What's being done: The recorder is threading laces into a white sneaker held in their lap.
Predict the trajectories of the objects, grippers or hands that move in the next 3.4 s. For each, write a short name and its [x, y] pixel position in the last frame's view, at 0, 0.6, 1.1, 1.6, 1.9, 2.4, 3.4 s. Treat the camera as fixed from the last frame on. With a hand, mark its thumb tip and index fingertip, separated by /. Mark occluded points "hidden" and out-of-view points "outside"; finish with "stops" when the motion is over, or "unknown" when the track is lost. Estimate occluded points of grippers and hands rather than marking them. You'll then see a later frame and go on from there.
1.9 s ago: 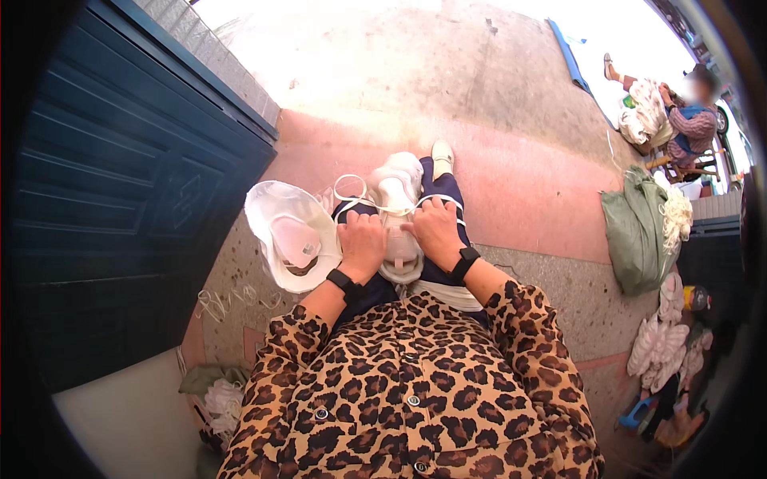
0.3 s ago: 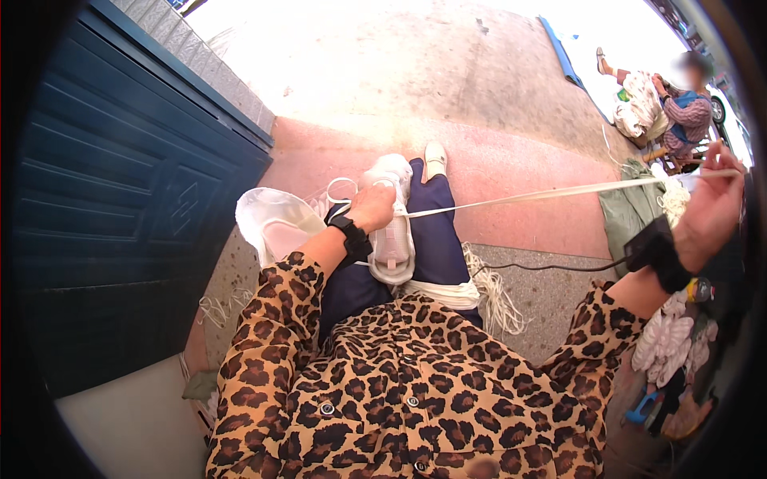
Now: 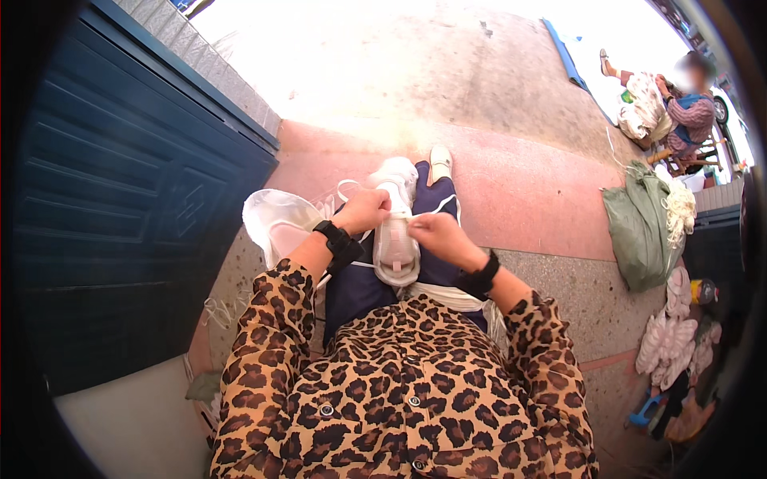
flat white shoelace: [398, 216] [391, 216] [441, 221] [392, 224] stops
left hand: [385, 212]/[384, 209] [367, 199]/[370, 198] [421, 221]/[424, 217] [175, 151]/[177, 158] [370, 226]/[372, 233] [371, 234]/[368, 238] [383, 233]/[380, 229]
right hand: [414, 225]/[413, 226] [467, 156]/[477, 182] unknown

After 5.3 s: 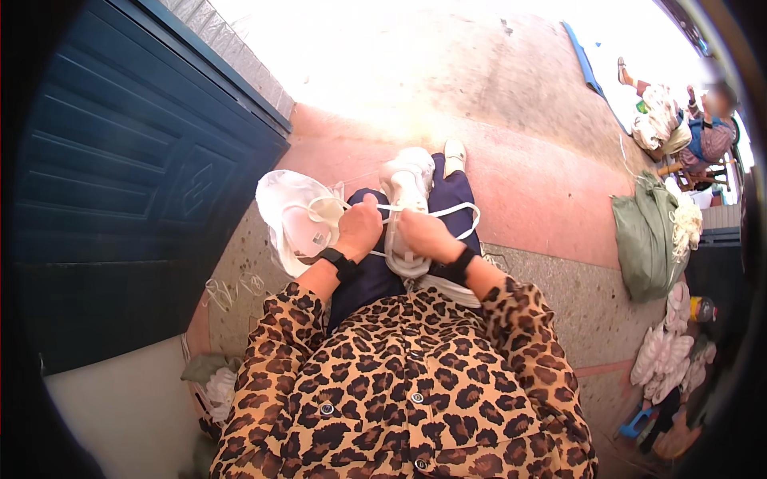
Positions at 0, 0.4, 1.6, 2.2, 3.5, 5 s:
flat white shoelace: [399, 210] [429, 216] [403, 209] [409, 209] [403, 207] [410, 209]
left hand: [374, 209]/[371, 210] [381, 206]/[382, 206] [246, 125]/[257, 125] [398, 223]/[397, 227] [398, 215]/[403, 224] [397, 223]/[397, 227]
right hand: [407, 222]/[407, 224] [665, 211]/[659, 223] [431, 221]/[428, 218] [419, 223]/[420, 222] [415, 214]/[416, 206] [424, 210]/[422, 213]

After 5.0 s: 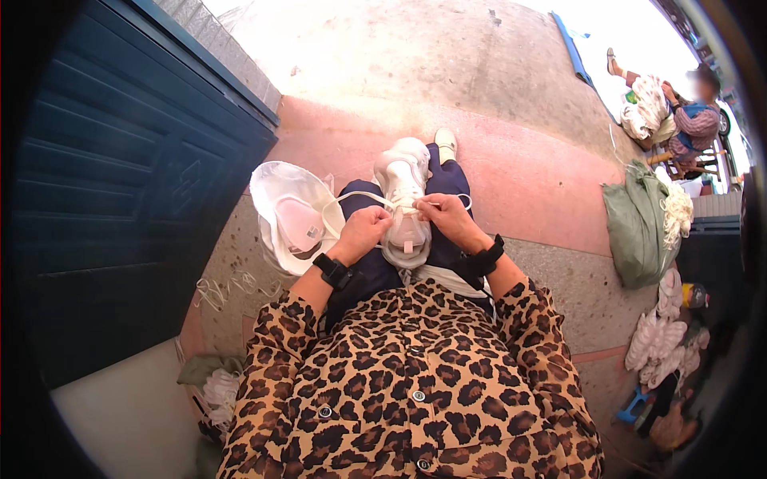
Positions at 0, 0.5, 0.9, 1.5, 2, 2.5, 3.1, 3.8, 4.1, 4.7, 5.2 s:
flat white shoelace: [403, 204] [404, 206] [405, 205] [409, 203] [407, 200] [406, 210] [398, 209] [422, 215] [403, 195] [397, 210] [392, 203]
left hand: [390, 218]/[390, 222] [392, 216]/[391, 218] [394, 216]/[392, 215] [411, 214]/[407, 221] [405, 210]/[400, 221] [229, 162]/[235, 159] [378, 193]/[378, 199] [410, 204]/[409, 196] [395, 211]/[397, 204] [392, 213]/[391, 204] [201, 114]/[209, 105]
right hand: [418, 205]/[415, 208] [419, 203]/[415, 207] [418, 203]/[414, 207] [415, 184]/[416, 180] [418, 211]/[419, 209] [602, 224]/[601, 232] [418, 210]/[411, 192] [437, 192]/[439, 178] [414, 195]/[409, 185] [408, 210]/[400, 205] [411, 206]/[407, 191]

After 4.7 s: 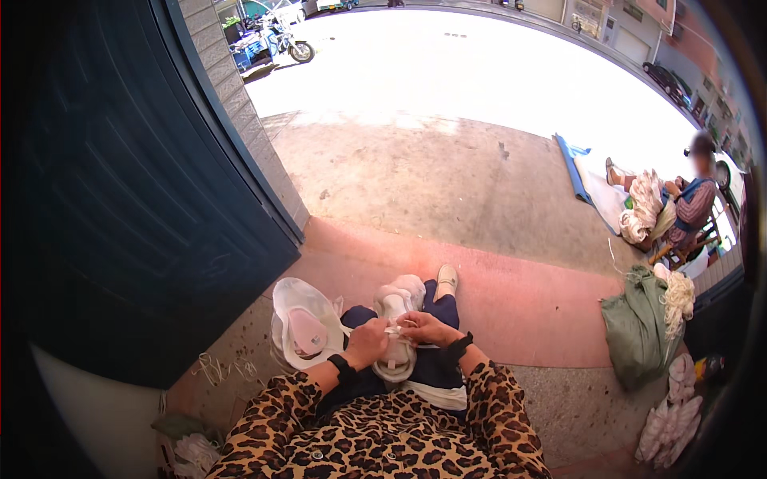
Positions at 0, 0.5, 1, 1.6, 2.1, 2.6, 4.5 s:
flat white shoelace: [393, 331] [385, 323] [396, 336] [398, 332] [403, 330] [400, 332] [409, 330]
left hand: [387, 332]/[387, 325] [255, 227]/[261, 221] [374, 345]/[375, 342] [382, 332]/[379, 328] [394, 337]/[390, 332] [377, 321]/[372, 323] [404, 322]/[404, 315]
right hand: [401, 331]/[396, 327] [404, 328]/[402, 315] [419, 350]/[418, 357] [417, 343]/[422, 338] [411, 336]/[419, 338] [442, 320]/[450, 326] [421, 342]/[421, 338]

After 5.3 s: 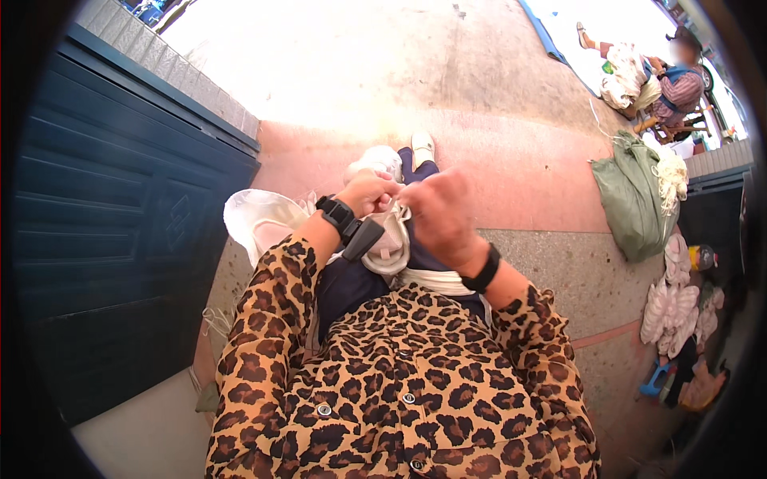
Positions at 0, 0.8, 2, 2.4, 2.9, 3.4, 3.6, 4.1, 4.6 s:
flat white shoelace: [397, 204] [376, 218] [385, 228] [374, 222] [382, 219] stops
left hand: [402, 188]/[397, 181] [353, 224]/[353, 220] [403, 233]/[411, 228] [231, 161]/[243, 161] [356, 243]/[352, 239] [351, 241]/[351, 245] [355, 240]/[353, 245] [368, 241]/[360, 242] [366, 243]/[369, 236]
right hand: [416, 199]/[412, 194] [378, 236]/[380, 237] [452, 147]/[460, 175] [509, 161]/[502, 170] [419, 229]/[417, 226] [410, 231]/[412, 229] [409, 231]/[410, 230] [405, 236]/[410, 229] [416, 227]/[414, 223]

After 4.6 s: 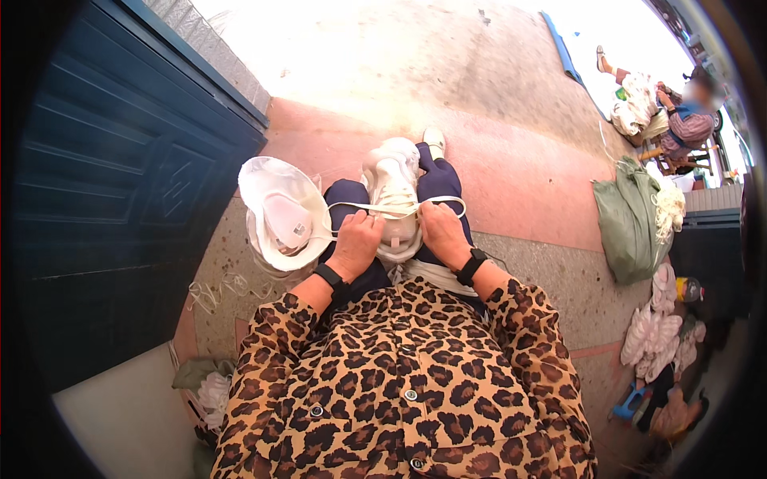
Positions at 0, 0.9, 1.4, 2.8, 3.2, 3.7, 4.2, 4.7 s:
white and pink sneaker upper: [284, 213] [286, 211] [335, 222] [392, 216] [390, 216] [388, 210] [390, 209] [397, 213]
flat white shoelace: hidden hidden hidden hidden hidden hidden [439, 268] [427, 216]
left hand: [376, 231]/[380, 223] [290, 171]/[291, 161] [268, 244]/[285, 236] [390, 284]/[393, 269] [390, 278]/[390, 264] [386, 268]/[393, 254] [383, 262]/[391, 254] [379, 233]/[382, 229]
right hand: [427, 221]/[426, 217] [438, 169]/[440, 159] [307, 274]/[306, 254] [430, 207]/[422, 207] [430, 270]/[429, 265] [451, 257]/[444, 256] [428, 270]/[428, 270] [433, 216]/[427, 214]

